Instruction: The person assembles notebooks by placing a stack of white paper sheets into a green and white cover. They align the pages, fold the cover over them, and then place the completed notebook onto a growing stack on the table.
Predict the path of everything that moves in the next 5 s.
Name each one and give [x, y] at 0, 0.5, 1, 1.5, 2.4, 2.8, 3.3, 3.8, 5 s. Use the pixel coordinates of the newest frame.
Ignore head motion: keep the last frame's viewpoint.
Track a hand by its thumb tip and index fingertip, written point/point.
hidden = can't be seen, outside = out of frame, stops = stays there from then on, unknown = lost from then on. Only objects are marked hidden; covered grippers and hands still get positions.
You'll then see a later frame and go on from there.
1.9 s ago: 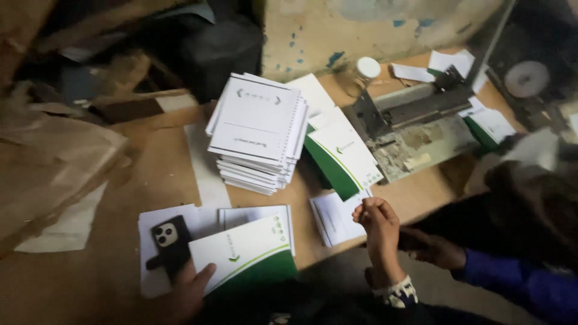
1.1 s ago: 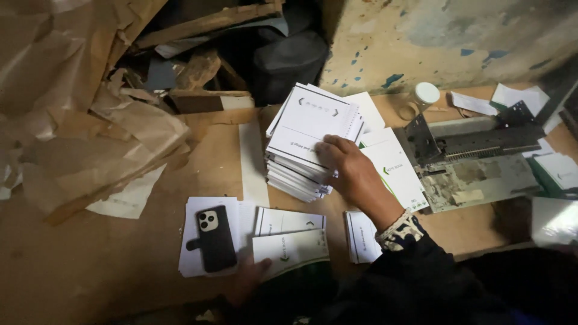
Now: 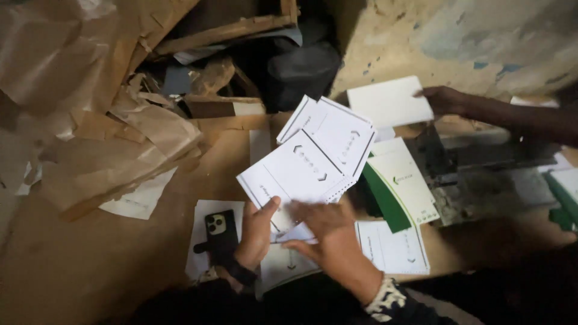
green and white notebook cover: [291, 271] [291, 271] [291, 271] [291, 271] [291, 271] [291, 271] [291, 271] [291, 271] [272, 263]
bundle of white punched pages: [291, 181] [296, 247] [307, 260] [308, 258] [307, 252] [306, 252] [307, 256] [355, 264] [341, 263]
left hand: [282, 193]/[269, 181] [283, 253]/[277, 242] [295, 261]/[284, 255] [295, 258]/[278, 256] [278, 245]/[269, 231] [283, 260]/[273, 241] [284, 256]/[274, 247] [269, 274]/[260, 264] [267, 260]/[257, 259]
right hand: [288, 237]/[299, 210] [317, 250]/[318, 240] [318, 259]/[325, 252] [316, 257]/[323, 251] [315, 260]/[324, 249] [315, 264]/[326, 245] [318, 260]/[326, 252] [365, 267]/[373, 259] [353, 272]/[362, 266]

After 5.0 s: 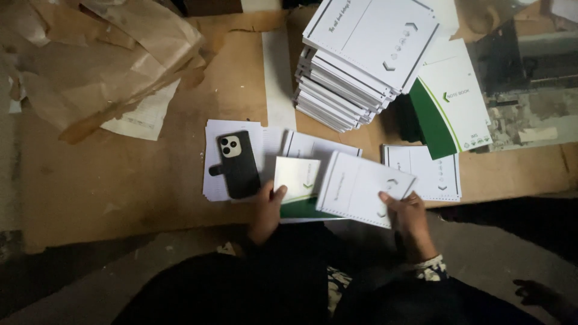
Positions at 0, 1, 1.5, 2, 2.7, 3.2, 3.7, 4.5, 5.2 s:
green and white notebook cover: [300, 190] [246, 168] [316, 195] [323, 200] [305, 221] [138, 235] outside [21, 209] outside
bundle of white punched pages: [365, 190] [320, 197] hidden hidden hidden hidden [139, 180] [150, 178] [113, 164]
left hand: [287, 185]/[276, 183] [219, 171]/[221, 171] [283, 193]/[278, 190] [288, 193]/[275, 185] [287, 200]/[281, 197] [166, 210]/[156, 197] [114, 205]/[98, 207] [137, 194]/[124, 184] [119, 191]/[112, 173]
right hand: [380, 199]/[390, 193] [337, 200]/[347, 196] [353, 191]/[351, 187] [346, 201]/[362, 195] [352, 221]/[354, 211] [236, 200]/[240, 183] [159, 188]/[173, 167] [157, 189]/[172, 170] [119, 190]/[135, 169]

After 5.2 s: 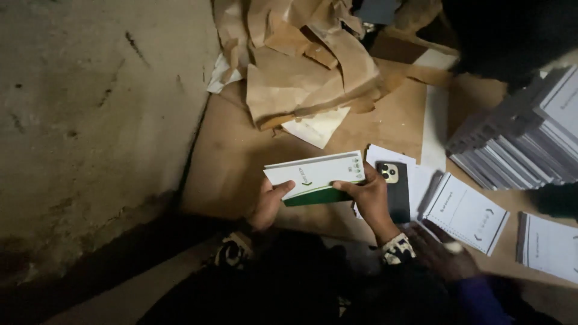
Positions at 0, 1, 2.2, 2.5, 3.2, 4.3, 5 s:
green and white notebook cover: [316, 180] [315, 188] [315, 189] [316, 184] [314, 190] [310, 188] [359, 216]
bundle of white punched pages: [312, 160] hidden hidden [316, 168] [315, 185] [310, 179] [364, 198]
left hand: [298, 184]/[287, 167] [288, 176]/[275, 170] [285, 177]/[280, 172] [280, 184]/[269, 182] [279, 192]/[273, 182] [278, 190]/[269, 191] [322, 211]/[320, 198]
right hand: [331, 185]/[346, 171] [325, 187]/[333, 183] [339, 183]/[338, 178] [341, 193]/[344, 176] [334, 191]/[342, 188] [332, 195]/[342, 189] [407, 247]/[411, 239]

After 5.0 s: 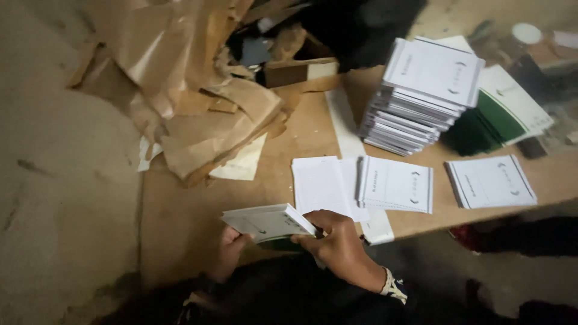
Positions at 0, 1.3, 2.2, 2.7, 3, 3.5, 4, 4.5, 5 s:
green and white notebook cover: [271, 227] [482, 229] [536, 238] [534, 248] [540, 242] [540, 238] [513, 238] [495, 215] [491, 218]
bundle of white punched pages: [269, 209] [495, 213] hidden hidden hidden hidden hidden hidden hidden
left hand: [252, 234]/[250, 223] [457, 227]/[456, 214] outside/[573, 227] [571, 226]/[545, 215] [565, 219]/[523, 209] [547, 221]/[518, 219] [504, 226]/[486, 217] [446, 204]/[442, 195] [434, 202]/[429, 188]
right hand: [294, 238]/[297, 230] [483, 236]/[487, 224] [511, 255]/[497, 238] [531, 260]/[515, 256] [542, 270]/[530, 258] [564, 250]/[546, 241] [546, 243]/[538, 236] outside/[559, 253] outside/[572, 267]

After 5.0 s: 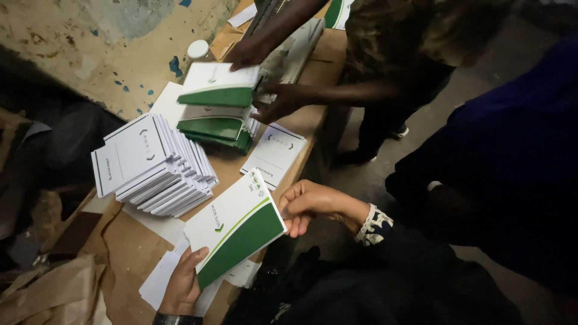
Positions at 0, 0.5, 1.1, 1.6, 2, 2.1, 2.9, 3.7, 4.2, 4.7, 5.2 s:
green and white notebook cover: [235, 227] [235, 231] [263, 212] [291, 188] [289, 190] [288, 190] [279, 201] [267, 211] stops
left hand: [206, 248]/[210, 230] [205, 250]/[209, 231] [241, 226]/[235, 211] [263, 192]/[266, 190] [262, 209]/[264, 193] [261, 211]/[263, 196] [250, 209]/[249, 210] [232, 235]/[235, 230] [226, 240]/[231, 238] [229, 239]/[230, 230] [228, 238]/[227, 225]
right hand: [284, 216]/[278, 223] [283, 220]/[283, 229] [295, 202]/[293, 198] [311, 188]/[304, 183] [310, 191]/[304, 185] [310, 191]/[304, 185] [302, 198]/[300, 188] [295, 203]/[294, 193] stops

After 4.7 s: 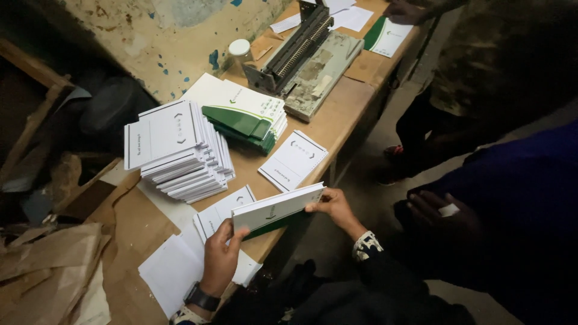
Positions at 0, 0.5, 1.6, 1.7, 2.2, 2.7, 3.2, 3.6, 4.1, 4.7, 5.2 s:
green and white notebook cover: [276, 213] [279, 212] [267, 225] [268, 225] [267, 221] [271, 224] stops
left hand: [245, 231]/[248, 222] [245, 229]/[245, 217] [238, 241]/[238, 225] [238, 241]/[238, 225] [241, 236]/[238, 230] [242, 235]/[243, 229] [238, 237]/[244, 231] [237, 248]/[238, 237] stops
right hand: [307, 209]/[307, 198] [308, 210]/[308, 200] [299, 217]/[295, 207] [299, 217]/[294, 206] [296, 212]/[294, 206] [294, 221]/[293, 211] [300, 219]/[302, 208] [304, 222]/[301, 206] stops

